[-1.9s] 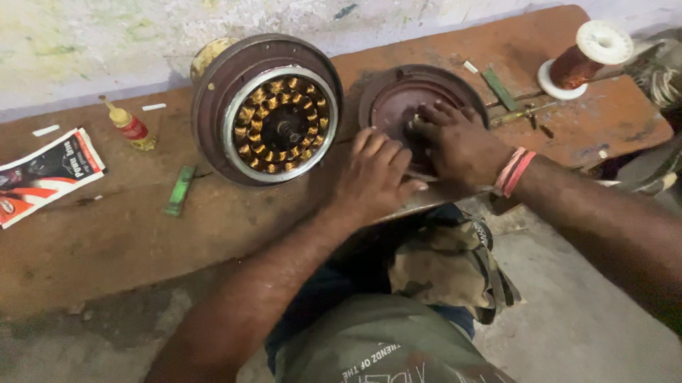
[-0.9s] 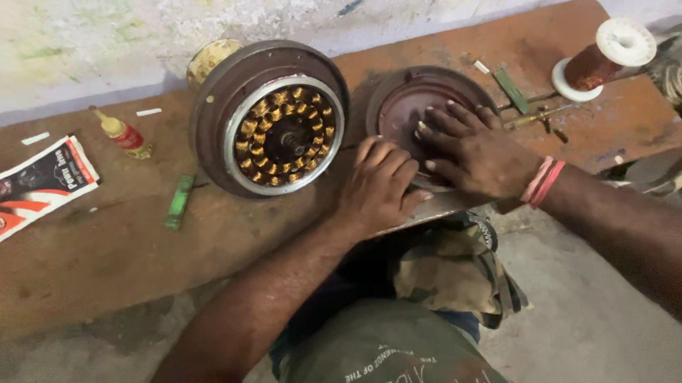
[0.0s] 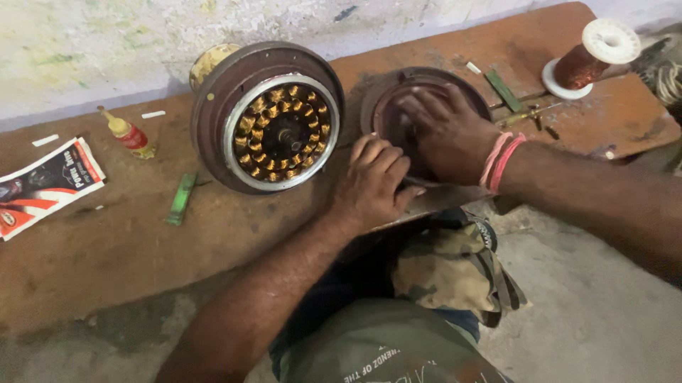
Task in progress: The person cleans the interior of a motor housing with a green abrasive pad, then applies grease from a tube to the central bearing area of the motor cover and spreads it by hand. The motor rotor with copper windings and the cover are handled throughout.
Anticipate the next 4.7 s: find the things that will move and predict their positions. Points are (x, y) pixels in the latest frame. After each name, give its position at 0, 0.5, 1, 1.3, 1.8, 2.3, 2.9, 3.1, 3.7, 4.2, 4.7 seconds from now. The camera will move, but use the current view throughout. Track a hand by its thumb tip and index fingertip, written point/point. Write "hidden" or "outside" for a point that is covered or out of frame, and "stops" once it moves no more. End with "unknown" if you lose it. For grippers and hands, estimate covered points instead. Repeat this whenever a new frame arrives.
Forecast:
right hand: (425, 160)/(416, 136) (456, 136)/(433, 109) (442, 143)/(413, 131) (446, 140)/(416, 130) (451, 124)/(436, 108) (436, 161)/(422, 138) (432, 160)/(421, 124) (430, 165)/(417, 127) (440, 163)/(422, 124) (419, 172)/(404, 137) (435, 126)/(418, 120)

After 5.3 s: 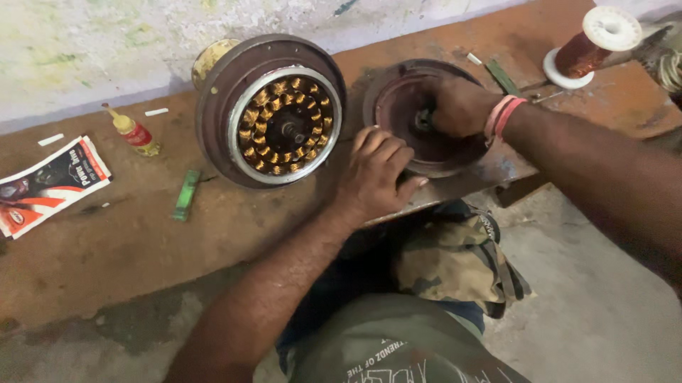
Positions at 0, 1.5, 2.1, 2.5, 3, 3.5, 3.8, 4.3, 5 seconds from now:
round maroon motor cover: (426, 117) (418, 112) (412, 113) (411, 114) (408, 107) (411, 113) (410, 112) (412, 113) (416, 113)
left hand: (424, 183)/(411, 153) (432, 178)/(417, 159) (415, 180)/(412, 160) stops
right hand: (434, 114)/(419, 100) (444, 145)/(422, 114) (417, 157)/(401, 122) (426, 140)/(410, 107) (416, 150)/(403, 112) (429, 134)/(412, 110) (426, 147)/(410, 119) (424, 148)/(404, 120) (424, 149)/(404, 120)

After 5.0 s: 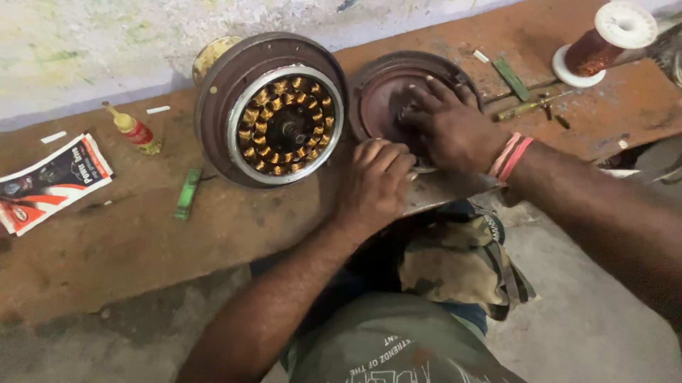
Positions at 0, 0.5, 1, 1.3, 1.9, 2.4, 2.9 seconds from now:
right hand: (424, 147)/(404, 118) (418, 135)/(407, 108) (415, 146)/(406, 111) (422, 129)/(408, 112) (416, 145)/(410, 115) (433, 133)/(410, 119) (436, 131)/(406, 120)

